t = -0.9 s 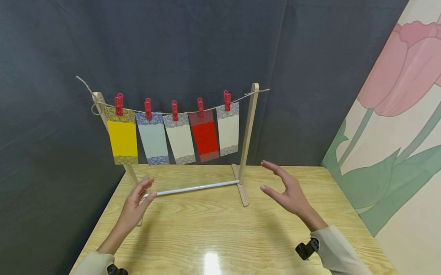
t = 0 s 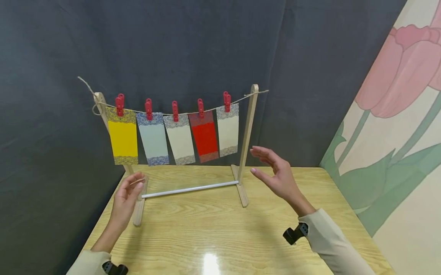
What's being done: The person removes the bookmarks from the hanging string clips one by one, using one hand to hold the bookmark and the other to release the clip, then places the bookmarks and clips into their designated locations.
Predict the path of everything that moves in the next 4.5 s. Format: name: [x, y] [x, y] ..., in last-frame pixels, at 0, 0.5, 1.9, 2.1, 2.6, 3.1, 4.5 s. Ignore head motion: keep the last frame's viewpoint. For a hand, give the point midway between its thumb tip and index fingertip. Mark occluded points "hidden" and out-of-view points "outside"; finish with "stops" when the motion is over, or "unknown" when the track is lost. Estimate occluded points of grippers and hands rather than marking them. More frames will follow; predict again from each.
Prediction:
left hand: [146, 179] [135, 177] [118, 168] [118, 167] [116, 165] [113, 162] [121, 156]
right hand: [258, 159] [249, 149] [217, 131] [213, 129] [202, 124] [195, 121] [170, 109]

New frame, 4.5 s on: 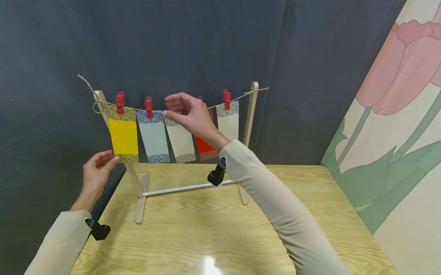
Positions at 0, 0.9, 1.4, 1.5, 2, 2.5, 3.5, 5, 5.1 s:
left hand: [122, 154] [122, 156] [122, 155] [123, 156] [119, 156] [114, 157] [113, 156] stops
right hand: [170, 107] [154, 109] [147, 109] [146, 109] [137, 108] [133, 106] [124, 98] stops

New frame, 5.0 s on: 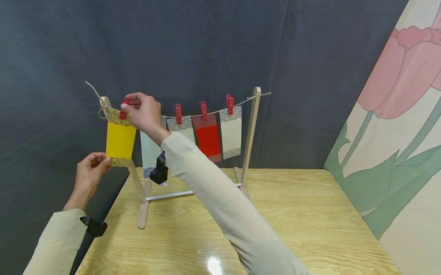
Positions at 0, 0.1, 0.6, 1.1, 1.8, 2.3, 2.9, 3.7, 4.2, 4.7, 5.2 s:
yellow bookmark with patterned ends: [121, 140] [121, 140] [122, 139] [122, 141] [122, 142] [121, 143] [118, 142] [123, 139] [128, 138] [132, 138] [136, 139]
red plastic clip: [125, 108] [125, 109] [125, 107] [126, 104] [132, 101] [135, 102] [139, 102] [151, 105] [159, 104] [170, 105] [179, 107]
left hand: [115, 157] [115, 157] [116, 157] [115, 159] [115, 161] [115, 163] [114, 164] [121, 164] [126, 165] [131, 166] [134, 168]
right hand: [128, 102] [129, 103] [129, 102] [129, 99] [137, 95] [140, 99] [145, 100] [161, 106] [169, 108] [181, 109] [190, 112]

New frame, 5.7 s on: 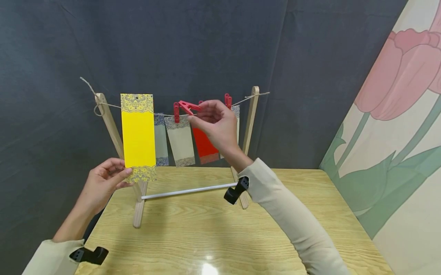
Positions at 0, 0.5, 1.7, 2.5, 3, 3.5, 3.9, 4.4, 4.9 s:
yellow bookmark with patterned ends: [139, 139] [145, 143] [160, 154] [171, 167] [176, 175] [181, 183] [185, 189] [187, 195] [190, 201]
red plastic clip: [189, 108] [204, 115] [237, 137] [252, 150] [265, 159] [272, 168] [274, 177] [277, 183] [278, 191]
left hand: [136, 170] [141, 174] [156, 184] [166, 195] [171, 201] [175, 207] [179, 213] [182, 218] [185, 223]
right hand: [200, 112] [214, 121] [249, 141] [261, 158] [273, 167] [280, 176] [283, 183] [286, 189] [286, 197]

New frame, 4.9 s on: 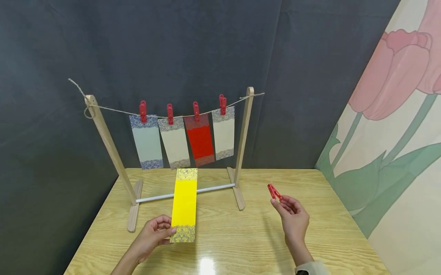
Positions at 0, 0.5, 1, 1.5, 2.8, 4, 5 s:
yellow bookmark with patterned ends: [185, 204] [186, 210] [186, 214] [186, 215] [188, 219] [190, 226] [190, 227]
red plastic clip: [274, 192] [274, 201] [277, 205] [276, 207] [272, 216] [272, 222] [271, 223]
left hand: [180, 227] [181, 230] [182, 234] [182, 236] [185, 237] [185, 245] [186, 246]
right hand: [282, 198] [284, 206] [284, 211] [283, 212] [280, 221] [279, 227] [278, 230]

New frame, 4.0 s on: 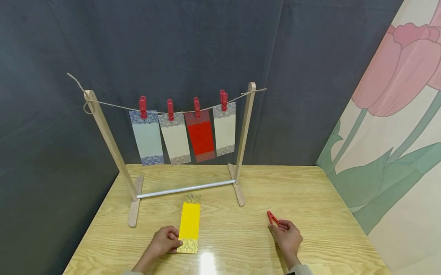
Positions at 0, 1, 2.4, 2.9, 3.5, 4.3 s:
left hand: [186, 241] [186, 242] [180, 225] [175, 219] [170, 215] [165, 208]
right hand: [280, 224] [279, 226] [280, 210] [277, 202] [273, 196] [265, 188]

